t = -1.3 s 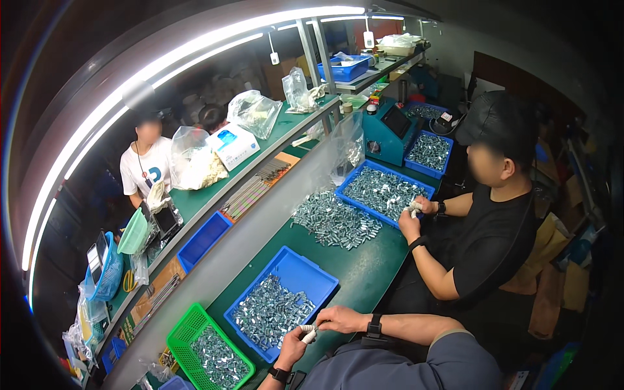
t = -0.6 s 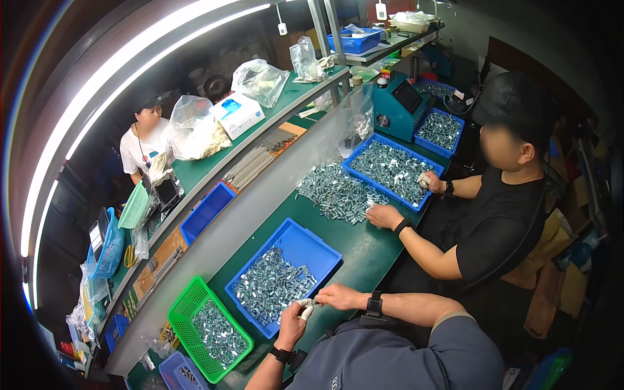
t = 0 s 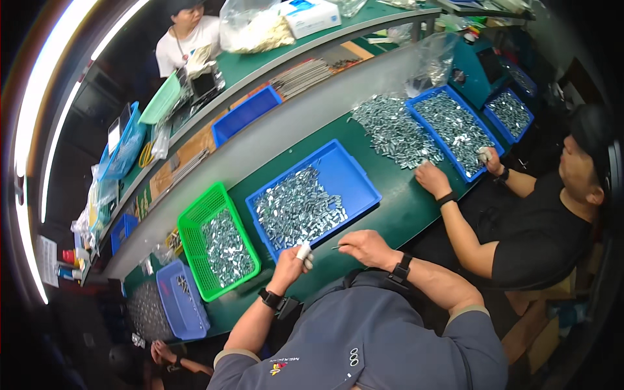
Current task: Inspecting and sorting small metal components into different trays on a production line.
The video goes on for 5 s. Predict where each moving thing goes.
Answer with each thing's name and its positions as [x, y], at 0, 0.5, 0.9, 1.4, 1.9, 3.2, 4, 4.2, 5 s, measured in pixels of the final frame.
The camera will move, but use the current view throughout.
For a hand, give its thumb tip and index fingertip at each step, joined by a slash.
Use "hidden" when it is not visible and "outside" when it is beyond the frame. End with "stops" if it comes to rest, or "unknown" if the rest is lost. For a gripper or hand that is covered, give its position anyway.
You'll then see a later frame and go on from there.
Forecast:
thin metal rod tool: [337, 248] [361, 242] [359, 246] [347, 234] [339, 236] [339, 245] [356, 240] [361, 238] [338, 229]
small silver metal sleeve: hidden hidden hidden [320, 224] [330, 236] [332, 245] hidden hidden hidden
left hand: [305, 247]/[309, 258] [284, 237]/[279, 230] [320, 224]/[321, 217] [325, 232]/[321, 227] [333, 243]/[329, 237] [334, 248]/[333, 245] [299, 226]/[293, 220] [326, 208]/[324, 202] [322, 232]/[319, 228]
right hand: [340, 252]/[343, 248] [366, 244]/[365, 241] [365, 248]/[362, 244] [354, 236]/[350, 232] [346, 232]/[345, 230] [346, 244]/[348, 245] [362, 239]/[365, 238] [368, 238]/[370, 238] [346, 229]/[345, 225]

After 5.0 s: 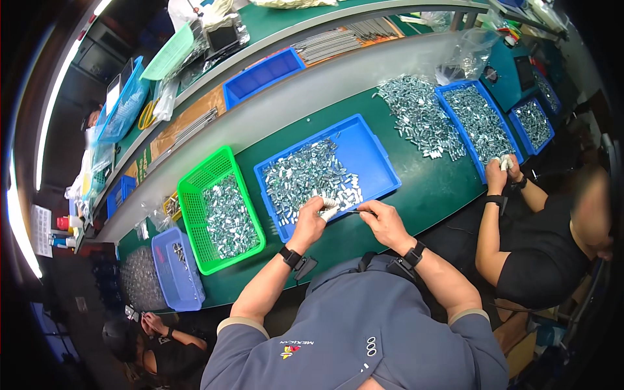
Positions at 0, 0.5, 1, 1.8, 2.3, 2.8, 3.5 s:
thin metal rod tool: [355, 212] [353, 221] [356, 224] [353, 226] [353, 231] [357, 225] [386, 227]
small silver metal sleeve: [333, 206] [344, 222] [346, 224] [346, 225] [346, 230] hidden hidden
left hand: [335, 212]/[332, 207] [345, 227]/[343, 221] [348, 229]/[346, 224] [347, 230]/[345, 223] [348, 236]/[345, 230] [303, 228]/[304, 230] [350, 205]/[353, 197]
right hand: [363, 213]/[362, 208] [361, 217]/[361, 219] [362, 220]/[367, 223] [357, 223]/[360, 228] [357, 229]/[360, 232] [363, 224]/[366, 223] [392, 228]/[391, 227]

